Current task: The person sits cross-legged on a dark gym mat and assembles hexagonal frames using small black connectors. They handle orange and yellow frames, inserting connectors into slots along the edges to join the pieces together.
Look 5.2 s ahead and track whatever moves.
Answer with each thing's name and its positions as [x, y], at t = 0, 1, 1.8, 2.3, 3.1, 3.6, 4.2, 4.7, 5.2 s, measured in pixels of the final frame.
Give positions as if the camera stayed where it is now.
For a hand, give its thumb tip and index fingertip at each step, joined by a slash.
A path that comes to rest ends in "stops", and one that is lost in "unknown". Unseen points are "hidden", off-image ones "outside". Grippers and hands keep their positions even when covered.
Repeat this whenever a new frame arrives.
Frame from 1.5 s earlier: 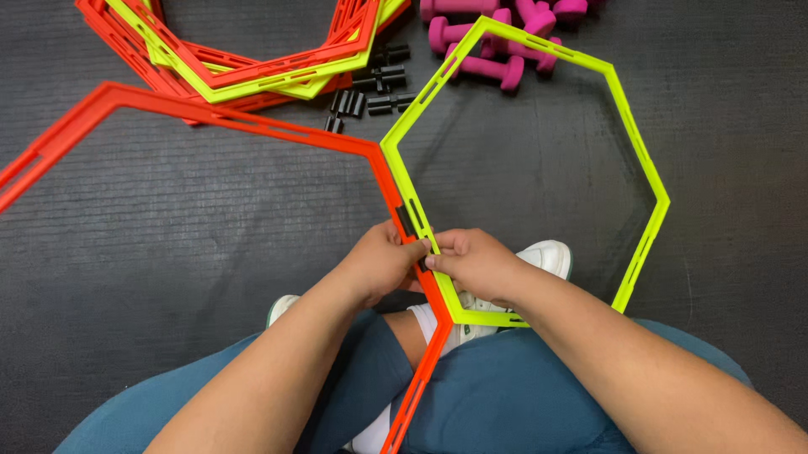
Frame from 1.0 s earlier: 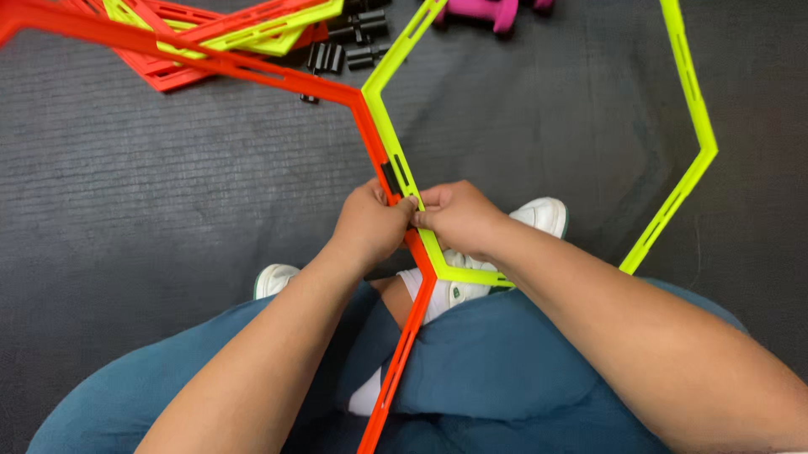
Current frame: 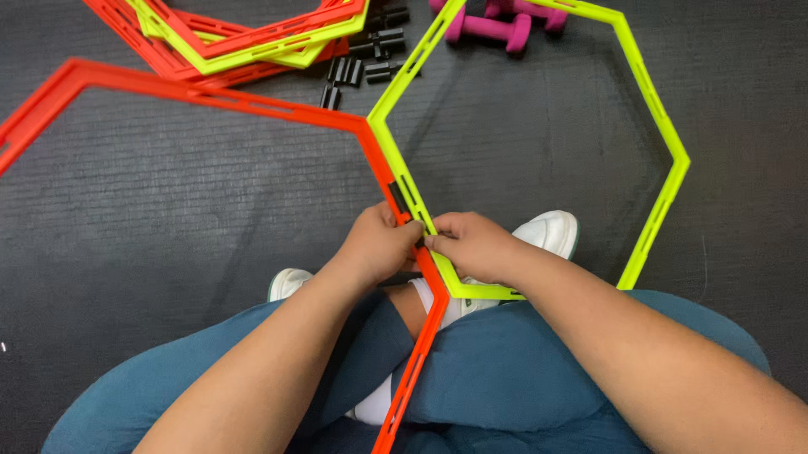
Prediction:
orange hexagonal frame: [177, 284] [196, 286] [194, 286] [207, 277] [220, 263] [228, 258] [230, 266] [228, 266] [232, 275]
yellow hexagonal frame: [526, 145] [530, 148] [537, 140] [534, 135] [533, 136] [536, 134] [559, 143] [545, 137] [545, 152]
black plastic connector: [407, 213] [412, 218] [416, 215] [433, 209] [443, 212] [445, 209] [448, 214] [448, 206] [453, 212]
left hand: [424, 226]/[423, 223] [435, 225]/[431, 224] [436, 228]/[435, 226] [455, 237]/[452, 224] [435, 174]/[436, 183] [452, 181]/[444, 184] [453, 198]/[449, 185] [449, 192]/[451, 181] [482, 236]/[475, 228]
right hand: [427, 245]/[421, 244] [429, 254]/[424, 246] [442, 256]/[437, 240] [454, 244]/[452, 234] [443, 189]/[439, 181] [438, 187]/[428, 177] [440, 157]/[431, 156] [450, 170]/[437, 163] [474, 263]/[465, 257]

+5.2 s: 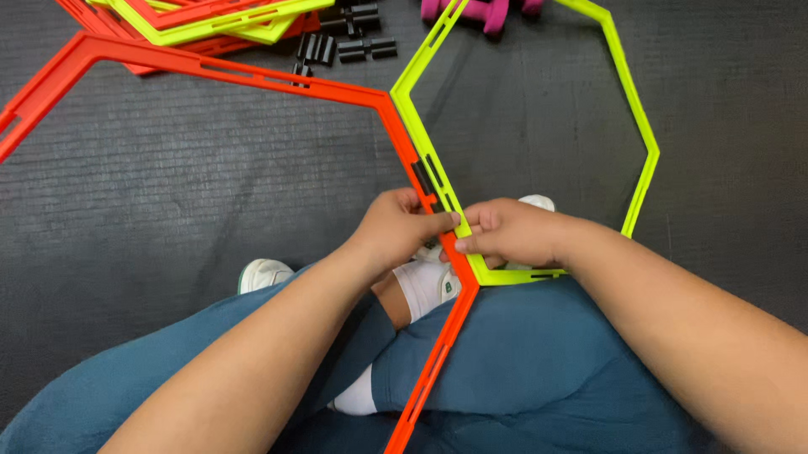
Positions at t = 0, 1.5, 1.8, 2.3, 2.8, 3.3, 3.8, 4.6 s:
orange hexagonal frame: [196, 265] [214, 331] [227, 364] [54, 380] outside hidden outside [10, 267]
yellow hexagonal frame: [524, 132] [540, 107] [549, 95] [544, 64] [419, 47] [302, 59] [215, 70] [90, 80]
black plastic connector: [432, 194] [410, 188] [416, 215] [335, 246] [209, 194] [69, 233] [48, 187] [103, 197]
left hand: [462, 218]/[454, 211] [215, 299]/[152, 204] [59, 437]/outside outside outside outside [179, 229]/[201, 227] [75, 353]/[19, 376]
right hand: [454, 246]/[444, 241] [624, 156]/[695, 134] [668, 141]/[669, 140] [694, 110]/[717, 115] [552, 125]/[555, 133] [417, 129]/[417, 137] [352, 172]/[332, 173] [214, 194]/[210, 162]

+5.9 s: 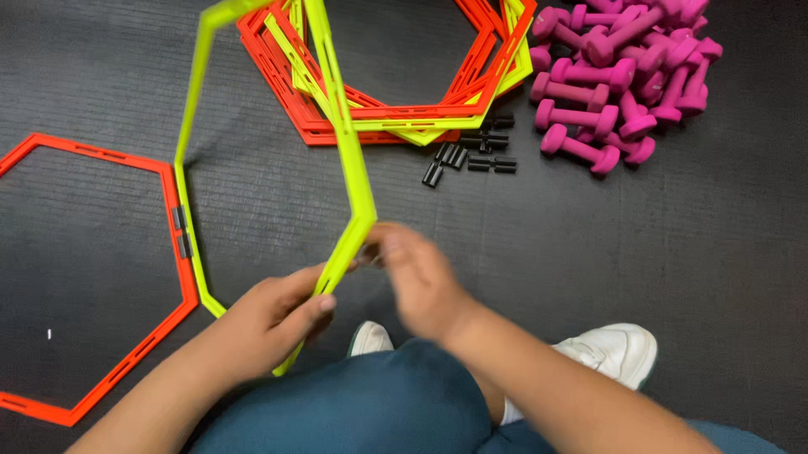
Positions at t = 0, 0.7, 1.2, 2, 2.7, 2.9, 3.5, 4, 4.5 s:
yellow hexagonal frame: [271, 179] [282, 181] [291, 239] [349, 232] [369, 213] [370, 212] [369, 215] [368, 213] [379, 209]
black plastic connector: [437, 168] [414, 189] [428, 213] [506, 245] [492, 230] [492, 233] [490, 232] [489, 245] [493, 250]
left hand: [335, 302]/[350, 294] [346, 304]/[327, 325] [361, 346]/[340, 345] [459, 249]/[457, 240] [482, 233]/[479, 226] [481, 247]/[472, 237] [483, 251]/[478, 247] [484, 254]/[481, 252] [493, 245]/[498, 255]
right hand: [379, 237]/[349, 232] [423, 204]/[429, 196] [422, 226]/[409, 231] [504, 261]/[501, 241] [494, 234]/[492, 226] [493, 240]/[492, 223] [490, 232]/[487, 222] [486, 205]/[487, 228] [483, 209]/[491, 239]

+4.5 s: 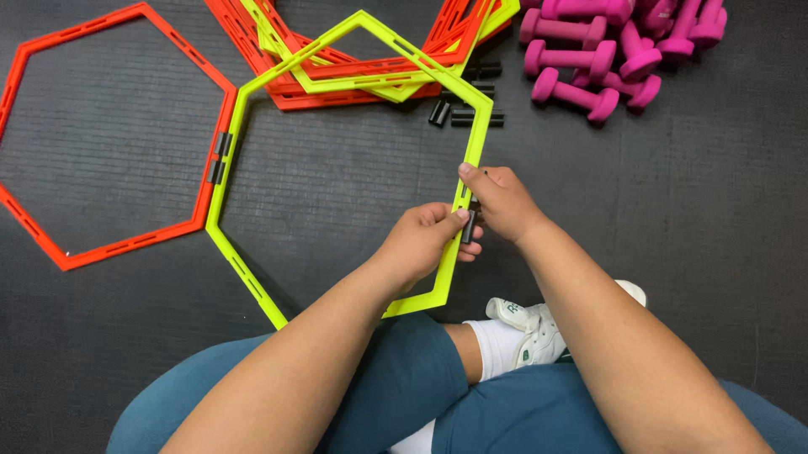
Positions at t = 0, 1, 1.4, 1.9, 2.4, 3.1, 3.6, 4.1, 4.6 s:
left hand: [468, 209]/[476, 219] [456, 201]/[467, 211] [461, 203]/[473, 220] [482, 223]/[459, 252] [475, 213]/[463, 242] [464, 205]/[480, 231] [466, 217]/[468, 221] [471, 216]/[472, 215] [471, 213]/[475, 220]
right hand: [459, 170]/[468, 203] [492, 170]/[468, 144] [460, 177]/[456, 183] [454, 197]/[468, 197] [489, 187]/[480, 165] [485, 177]/[477, 172] [470, 194]/[470, 189] [471, 197]/[471, 207] [466, 200]/[467, 214]

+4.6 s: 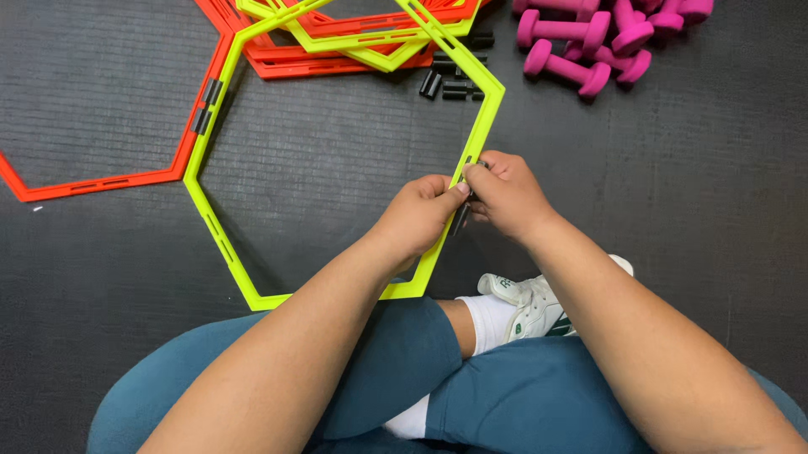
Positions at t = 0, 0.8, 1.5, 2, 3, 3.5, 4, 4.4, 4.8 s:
yellow hexagonal frame: [341, 141] [342, 140] [340, 140] [339, 138] [340, 142] [333, 141] [325, 145] stops
right hand: [461, 173]/[462, 188] [469, 163]/[469, 177] [468, 167]/[472, 184] [468, 169]/[468, 181] [465, 173]/[468, 186] [461, 172]/[455, 169] [456, 187]/[455, 185] stops

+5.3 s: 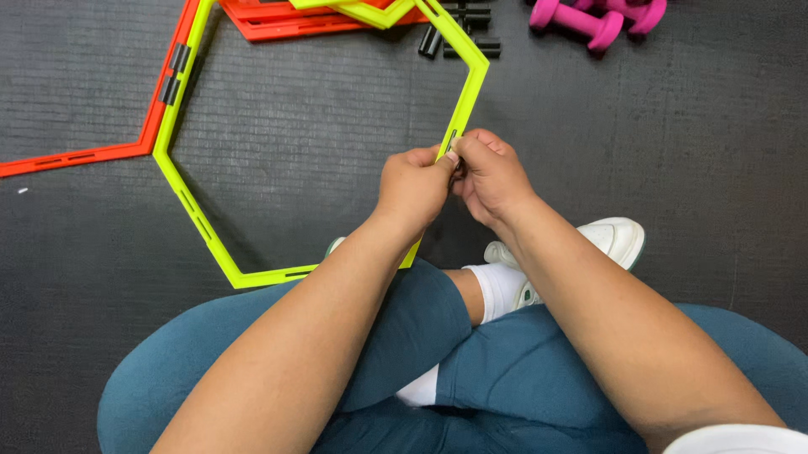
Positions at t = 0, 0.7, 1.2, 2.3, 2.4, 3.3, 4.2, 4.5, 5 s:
yellow hexagonal frame: [319, 113] [326, 106] [327, 107] [319, 112] [320, 112] [334, 109] [341, 113] stops
black plastic connector: [458, 169] [456, 172] [461, 169] [455, 156] [458, 154] [469, 164] [476, 169] stops
left hand: [460, 152]/[456, 151] [458, 169]/[453, 164] [459, 163]/[469, 164] [454, 174]/[444, 159] [455, 171]/[446, 160] [463, 160]/[461, 151] [472, 169]/[469, 159] [480, 151]/[486, 147] [488, 157]/[488, 153]
right hand: [454, 142]/[459, 150] [453, 126]/[448, 139] [479, 138]/[474, 107] [465, 150]/[489, 88] [464, 145]/[452, 130] [466, 144]/[473, 150] [472, 137]/[456, 135] [475, 136]/[458, 134] [474, 140]/[465, 146]

